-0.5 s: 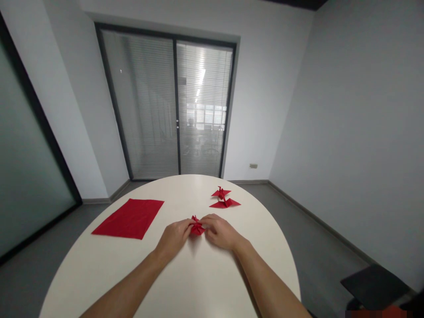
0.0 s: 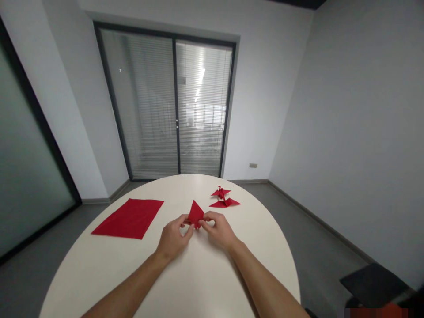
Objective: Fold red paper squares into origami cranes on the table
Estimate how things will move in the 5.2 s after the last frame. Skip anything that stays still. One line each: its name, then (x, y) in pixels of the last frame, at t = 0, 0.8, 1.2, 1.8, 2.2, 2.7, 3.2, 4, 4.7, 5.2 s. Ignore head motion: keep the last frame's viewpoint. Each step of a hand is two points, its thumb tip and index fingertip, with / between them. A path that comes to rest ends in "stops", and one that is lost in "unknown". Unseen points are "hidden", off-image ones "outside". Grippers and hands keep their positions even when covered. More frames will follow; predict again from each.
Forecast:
red origami crane: (195, 216) (197, 230) (198, 231) (197, 226) (196, 222) (196, 217) (196, 214) (194, 214) stops
right hand: (200, 221)/(198, 223) (202, 220)/(196, 221) (199, 223)/(197, 213) (200, 224)/(197, 219) (201, 223)/(200, 214) (204, 216)/(210, 213) (194, 223)/(196, 222) (195, 223)/(194, 221) (196, 223)/(194, 218) (198, 220)/(193, 222)

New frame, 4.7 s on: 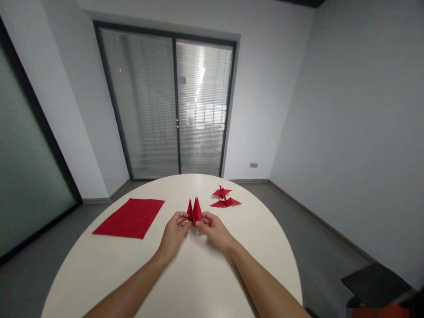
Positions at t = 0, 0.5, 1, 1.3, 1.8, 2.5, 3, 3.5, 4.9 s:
red origami crane: (195, 214) (194, 216) (195, 219) (196, 219) (196, 220) (195, 222) (198, 224) (198, 218) (198, 231)
left hand: (193, 222)/(189, 217) (195, 222)/(190, 216) (195, 223)/(191, 220) (195, 224)/(195, 223) (195, 223)/(192, 217) (194, 222)/(193, 220) (195, 223)/(195, 221) (195, 219)/(192, 218) (197, 229)/(198, 227)
right hand: (196, 223)/(194, 218) (198, 220)/(194, 222) (201, 221)/(201, 219) (202, 223)/(200, 222) (200, 223)/(201, 216) (199, 223)/(198, 220) (198, 224)/(197, 223) (196, 229)/(197, 224) (206, 214)/(208, 215)

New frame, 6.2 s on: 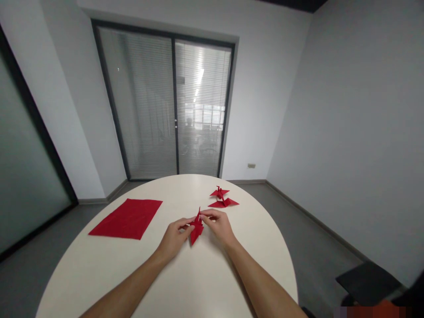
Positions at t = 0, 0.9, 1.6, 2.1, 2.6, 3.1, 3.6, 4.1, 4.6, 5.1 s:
red origami crane: (197, 229) (196, 230) (193, 223) (196, 224) (193, 226) (198, 223) (233, 212) (234, 211) (235, 212) (232, 210)
red paper square: (129, 218) (129, 218) (129, 218) (129, 218) (129, 218) (129, 218) (129, 218) (129, 218) (144, 218) (172, 235)
left hand: (195, 226)/(199, 218) (196, 226)/(200, 221) (191, 220)/(191, 217) (192, 223)/(193, 216) (193, 225)/(189, 216) (194, 223)/(193, 218) (200, 233)/(200, 225) (185, 223)/(183, 213) (174, 224)/(166, 214) (196, 238)/(195, 230)
right hand: (201, 216)/(199, 214) (201, 216)/(203, 214) (196, 228)/(196, 219) (200, 222)/(203, 225) (199, 231)/(196, 218) (202, 229)/(204, 219) (237, 217)/(237, 216) (238, 216)/(241, 218) (238, 217)/(239, 218) (242, 219)/(241, 212)

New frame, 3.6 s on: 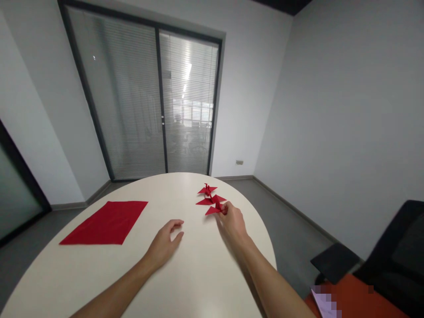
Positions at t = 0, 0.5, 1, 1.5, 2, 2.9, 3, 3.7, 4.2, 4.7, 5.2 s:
red paper square: (109, 223) (109, 223) (124, 220) (154, 237) (167, 251) (170, 236) (171, 236) (169, 235) (171, 231) (171, 229) (171, 225)
left hand: (182, 232)/(183, 224) (167, 223)/(166, 212) (156, 224)/(147, 215) (178, 237)/(178, 229) (166, 235)/(175, 226) (162, 231)/(163, 218) (163, 232)/(167, 218) (161, 236)/(165, 220) (161, 245)/(166, 229) (157, 248)/(166, 236) (156, 256)/(166, 237)
right hand: (221, 213)/(221, 212) (222, 212)/(225, 214) (222, 213)/(223, 213) (225, 215)/(225, 207) (170, 228)/(165, 217) (170, 228)/(172, 214) (166, 233)/(166, 218) (163, 246)/(169, 222) (173, 258)/(172, 229) (175, 250)/(173, 227) (178, 242)/(179, 242)

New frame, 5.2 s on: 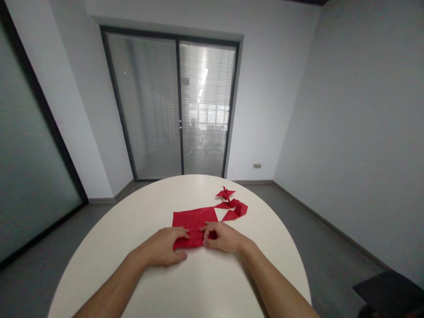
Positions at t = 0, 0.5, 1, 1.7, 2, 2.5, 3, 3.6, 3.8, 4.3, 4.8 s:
red paper square: (195, 227) (195, 224) (197, 226) (197, 229) (197, 229) (195, 227) (200, 220) stops
left hand: (184, 256)/(192, 239) (181, 220)/(183, 222) (192, 235)/(194, 220) (194, 240)/(194, 223) (192, 240)/(198, 230) (192, 236)/(195, 232) (191, 226)/(194, 225) (188, 224)/(191, 219) (189, 225)/(191, 223) (190, 229)/(194, 229) (189, 224)/(190, 223)
right hand: (204, 245)/(204, 245) (211, 226)/(208, 213) (208, 223)/(206, 206) (201, 244)/(200, 224) unknown

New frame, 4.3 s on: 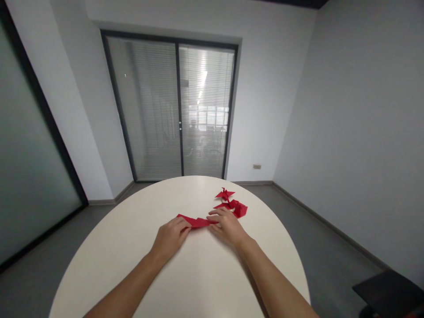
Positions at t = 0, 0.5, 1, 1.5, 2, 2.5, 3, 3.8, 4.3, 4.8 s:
red paper square: (197, 223) (198, 221) (197, 219) (202, 224) (203, 230) (205, 233) (203, 241) (190, 235) (193, 226) (198, 222)
left hand: (189, 228)/(193, 228) (188, 223)/(189, 222) (189, 220)/(188, 216) (188, 221)/(192, 216) (189, 224)/(194, 217) (187, 225)/(192, 224) (194, 229)/(196, 223) (190, 221)/(189, 223) (186, 217)/(185, 217) (188, 219)/(186, 219)
right hand: (209, 226)/(205, 222) (207, 221)/(204, 222) (206, 215)/(206, 216) (211, 214)/(207, 210) (210, 217)/(211, 217) (207, 219)/(208, 220) (202, 225)/(200, 223) (201, 225)/(202, 222) (204, 223)/(201, 209) (203, 221)/(199, 214)

